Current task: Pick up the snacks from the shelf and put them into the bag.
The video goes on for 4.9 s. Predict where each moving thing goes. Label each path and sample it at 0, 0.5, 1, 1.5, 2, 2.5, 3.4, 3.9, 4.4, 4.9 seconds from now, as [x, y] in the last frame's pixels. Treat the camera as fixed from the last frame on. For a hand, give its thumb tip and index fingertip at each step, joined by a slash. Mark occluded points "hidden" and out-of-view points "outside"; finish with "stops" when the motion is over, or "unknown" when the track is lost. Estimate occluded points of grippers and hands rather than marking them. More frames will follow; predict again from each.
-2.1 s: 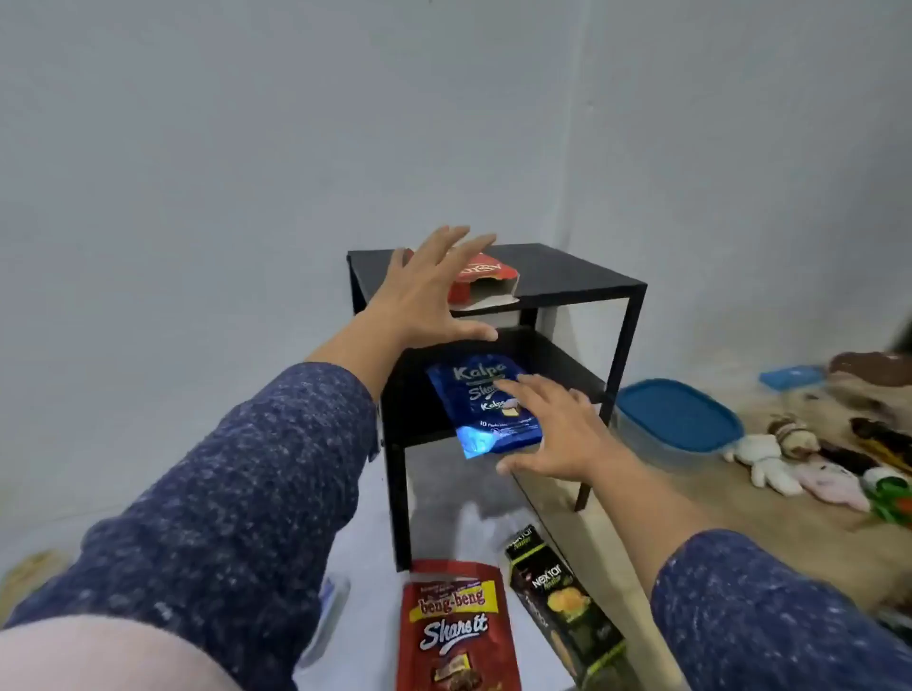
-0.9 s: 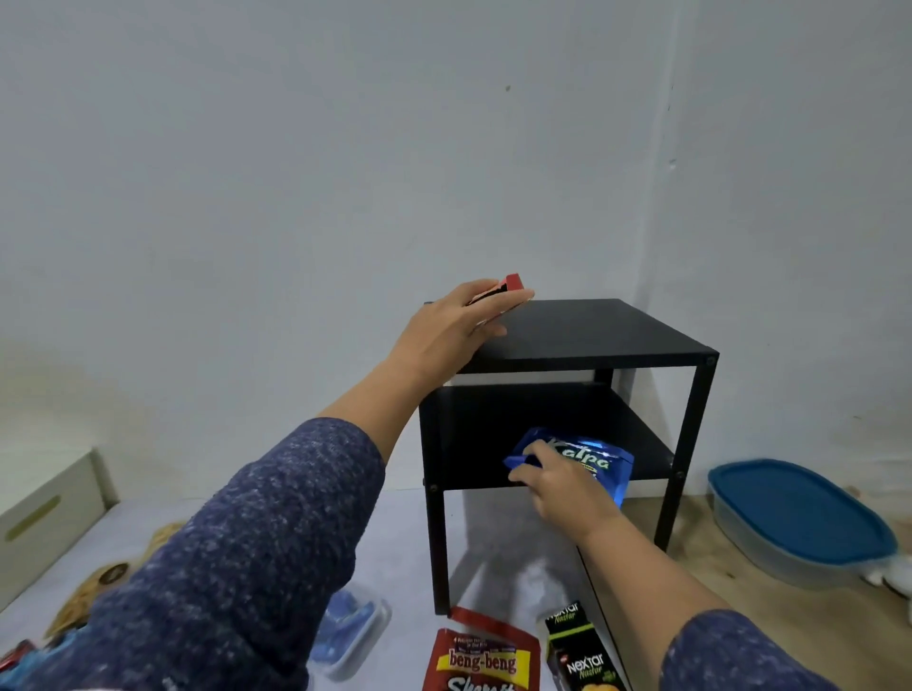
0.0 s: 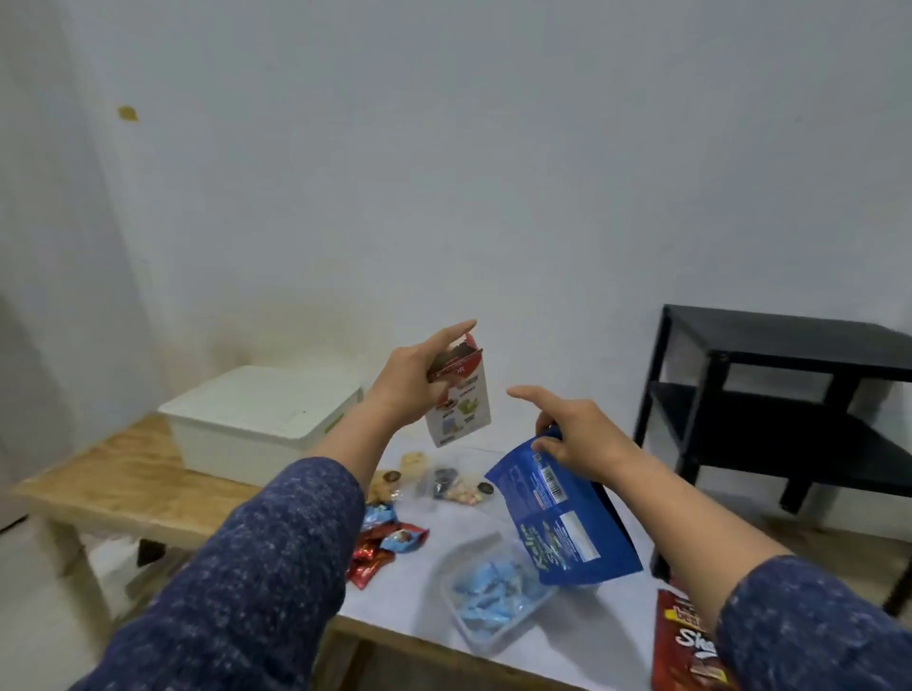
red and white snack box: [457, 395] [104, 476] outside hidden hidden hidden hidden hidden hidden hidden
blue Kalpa pouch: [563, 516] [203, 530] outside outside hidden hidden hidden hidden hidden hidden
left hand: [447, 380]/[468, 321] [110, 471]/[100, 423] outside unknown
right hand: [536, 440]/[506, 386] [192, 454]/[185, 419] outside outside unknown

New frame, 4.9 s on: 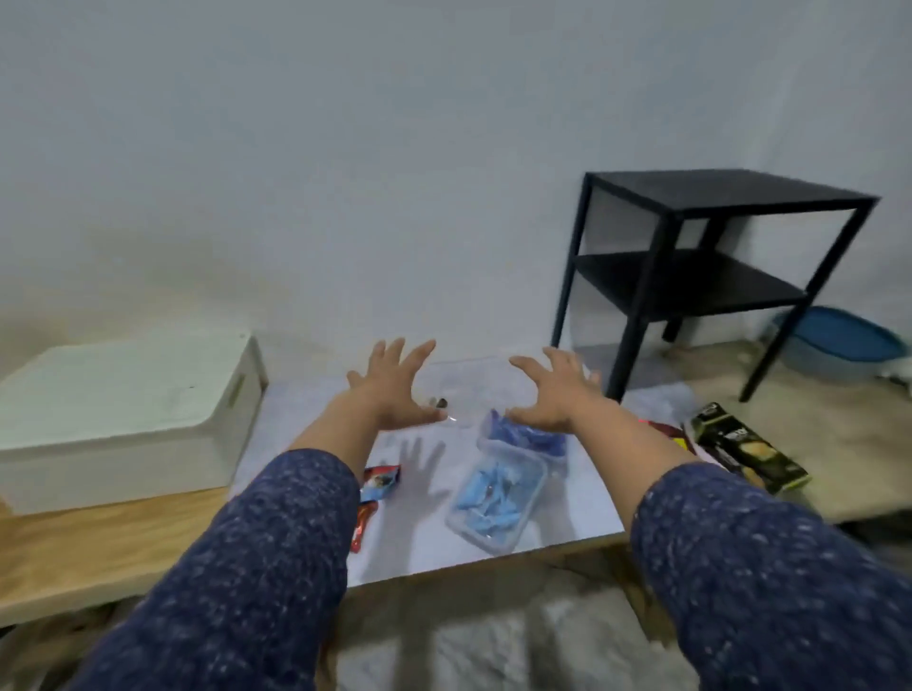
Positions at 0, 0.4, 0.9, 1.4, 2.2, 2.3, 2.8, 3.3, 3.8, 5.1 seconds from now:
red Beng-Beng pouch: [670, 435] [670, 435] [670, 435] [670, 435] [686, 460] [688, 481] [554, 440] [291, 502] outside hidden
black Nextar box: [750, 449] [750, 449] [750, 449] [750, 449] [767, 441] [768, 423] [640, 373] [337, 389] outside hidden
left hand: [443, 409]/[430, 336] [632, 437]/[636, 367] [739, 513]/[711, 441] [719, 535]/[707, 475] [714, 452]/[713, 433] [716, 428]/[722, 393] [573, 357]/[569, 332] [254, 416]/[245, 386] outside unknown
right hand: [509, 410]/[513, 353] [695, 449]/[720, 398] [759, 506]/[770, 440] [751, 518]/[750, 454] [778, 468]/[776, 413] [776, 443]/[774, 391] [640, 371]/[624, 319] [314, 397]/[308, 355] outside unknown

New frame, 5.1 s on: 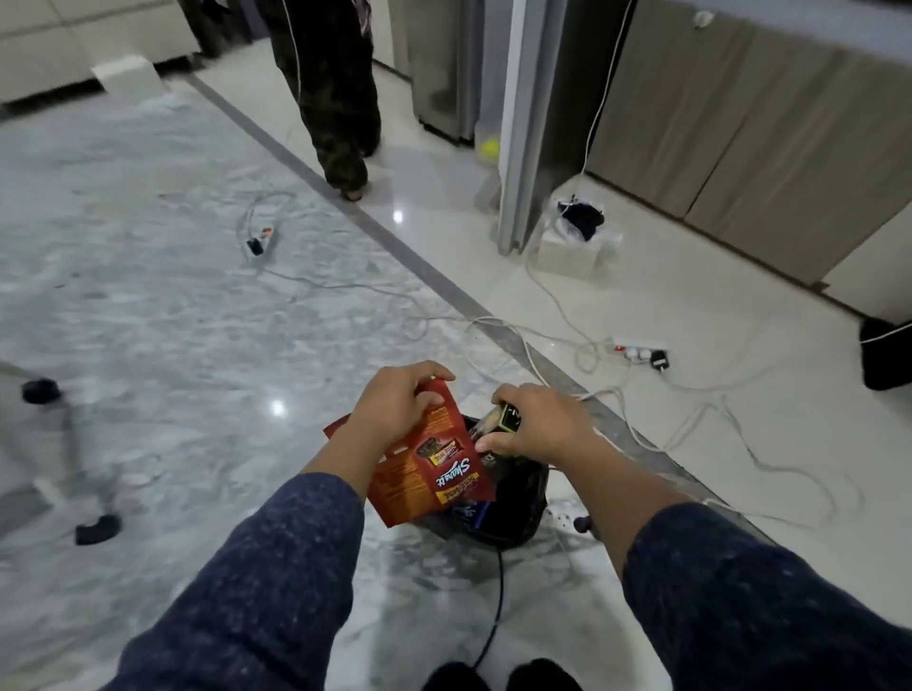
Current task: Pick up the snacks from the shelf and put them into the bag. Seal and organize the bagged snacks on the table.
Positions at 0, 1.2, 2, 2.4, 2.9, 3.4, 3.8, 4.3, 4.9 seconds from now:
red Beng-Beng pouch: [420, 463] [507, 537] hidden hidden hidden hidden hidden hidden hidden
left hand: [439, 393]/[453, 377] [768, 138]/outside unknown
right hand: [473, 443]/[494, 399] [874, 143]/[895, 32] unknown

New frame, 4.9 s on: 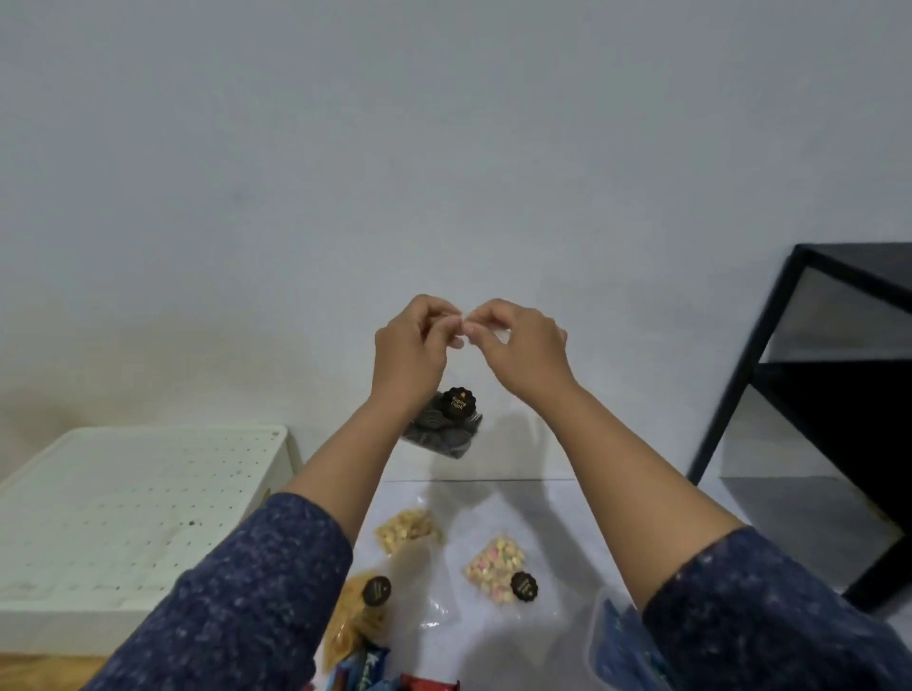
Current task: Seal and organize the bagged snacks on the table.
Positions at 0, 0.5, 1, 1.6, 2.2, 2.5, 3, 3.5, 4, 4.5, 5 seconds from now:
clear bag of dark striped cookies: [445, 413] [424, 404] [397, 374] [398, 403] [374, 418] [375, 401] [369, 401] [384, 403] [398, 404] [418, 391] [400, 389]
left hand: [448, 319]/[459, 319] [413, 282]/[418, 282] [382, 276]/[389, 280] [370, 295]/[384, 296] [346, 295]/[362, 295] [348, 290]/[358, 293] [340, 280]/[350, 284] [361, 286]/[375, 291] [398, 298]/[389, 303] [404, 281]/[393, 290] [405, 294]/[399, 287]
right hand: [465, 317]/[463, 324] [427, 278]/[429, 289] [416, 284]/[412, 291] [405, 299]/[399, 311] [377, 295]/[381, 304] [373, 293]/[373, 304] [385, 279]/[382, 287] [415, 297]/[404, 293] [411, 303]/[404, 313] [420, 297]/[423, 304] [437, 282]/[419, 275]

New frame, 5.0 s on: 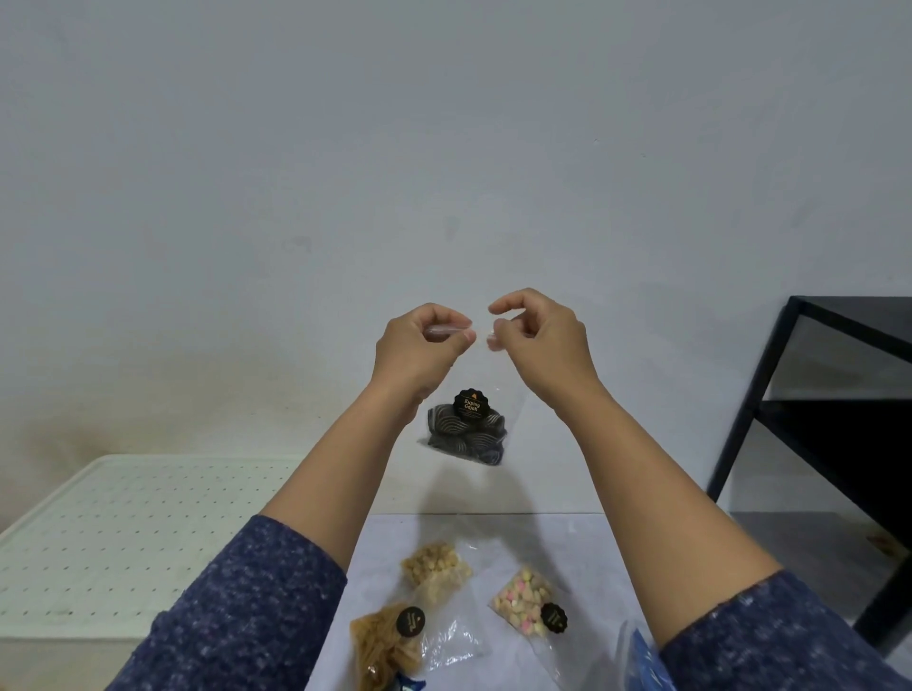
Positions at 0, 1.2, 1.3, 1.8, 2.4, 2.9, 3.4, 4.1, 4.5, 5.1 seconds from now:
clear bag of dark striped cookies: [469, 413] [441, 409] [455, 396] [526, 431] [575, 485] [567, 492] [556, 506] stops
clear bag of pastel snacks: [529, 606] [529, 606] [529, 606] [529, 606] [529, 606] [529, 606] [529, 606] [525, 577] [523, 577] [449, 463]
left hand: [475, 330]/[471, 324] [443, 336]/[441, 309] [439, 331]/[433, 304] [523, 417]/[523, 394] [561, 483]/[566, 465] [548, 499]/[544, 467] [568, 650]/[553, 599] [541, 612]/[532, 600] [510, 505]/[516, 508] [430, 383]/[443, 386]
right hand: [504, 321]/[489, 314] [479, 352]/[462, 349] [470, 375]/[459, 365] [544, 399]/[531, 380] [590, 475]/[578, 464] [589, 484]/[579, 460] [570, 622]/[554, 575] [553, 592]/[541, 577] [533, 508]/[528, 504] [464, 382]/[460, 389]

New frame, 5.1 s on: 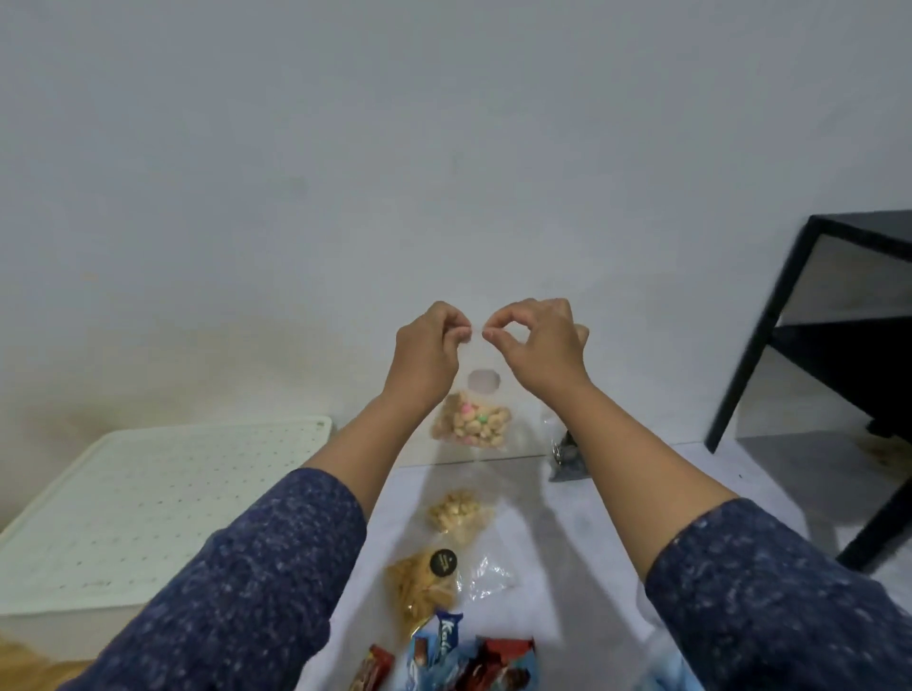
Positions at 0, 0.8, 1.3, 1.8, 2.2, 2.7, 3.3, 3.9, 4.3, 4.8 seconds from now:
clear bag of pastel snacks: [475, 407] [477, 398] [469, 387] [476, 373] [460, 382] [485, 364] [479, 349] [475, 359] [464, 357] [483, 382]
left hand: [451, 327]/[465, 329] [450, 312]/[461, 297] [447, 307]/[455, 309] [467, 308]/[473, 306] [461, 302]/[466, 305] [451, 296]/[469, 294] [465, 290]/[477, 283] [457, 299]/[477, 297] [445, 297]/[462, 285] [463, 321]/[471, 311]
right hand: [488, 323]/[484, 331] [480, 307]/[477, 316] [477, 305]/[474, 313] [480, 305]/[475, 309] [482, 307]/[471, 289] [497, 295]/[486, 297] [491, 285]/[487, 293] [507, 293]/[471, 293] [483, 290]/[472, 277] [506, 358]/[478, 338]

